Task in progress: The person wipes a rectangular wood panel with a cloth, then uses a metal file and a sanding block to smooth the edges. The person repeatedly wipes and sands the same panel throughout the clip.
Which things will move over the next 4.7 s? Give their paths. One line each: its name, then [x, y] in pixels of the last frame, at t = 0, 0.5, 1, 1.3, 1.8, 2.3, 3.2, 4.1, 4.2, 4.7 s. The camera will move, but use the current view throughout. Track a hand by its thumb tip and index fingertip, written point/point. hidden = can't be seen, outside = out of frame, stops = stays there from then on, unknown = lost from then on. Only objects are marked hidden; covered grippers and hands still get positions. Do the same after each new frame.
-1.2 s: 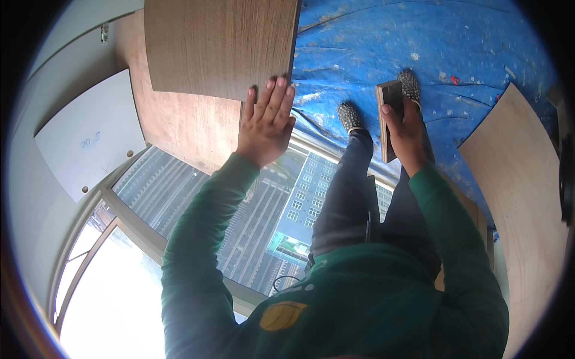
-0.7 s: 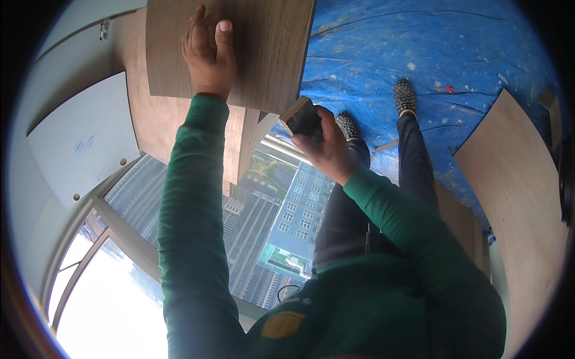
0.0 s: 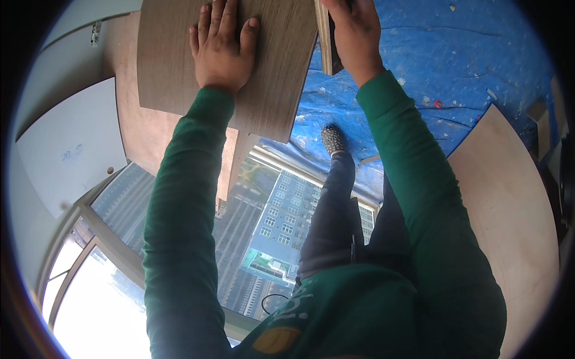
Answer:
wooden sanding block with black sandpaper: [329, 34] outside outside outside outside outside hidden hidden hidden hidden
left hand: [253, 22]/outside [255, 22]/outside [248, 35]/[227, 8] [247, 39]/[227, 11] [248, 44]/[225, 16] [248, 46]/[225, 19] [260, 46]/[237, 17] [263, 45]/[242, 14] [263, 40]/[242, 10] [264, 38]/[240, 8]
right hand: outside/[331, 4] outside outside outside outside unknown

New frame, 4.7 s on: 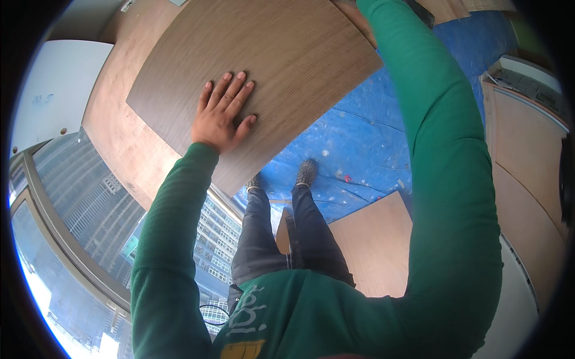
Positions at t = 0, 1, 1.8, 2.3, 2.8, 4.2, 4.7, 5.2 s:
crumpled off-white cloth: hidden [355, 50] [291, 107] [381, 60] [368, 65] [267, 154] [241, 177] [276, 152]
right hand: outside [367, 85]/[369, 78] [274, 112]/[328, 110] [380, 59]/[359, 58] [377, 60]/[358, 60] [255, 161]/[260, 155] [235, 181]/[240, 174] [262, 157]/[266, 151]

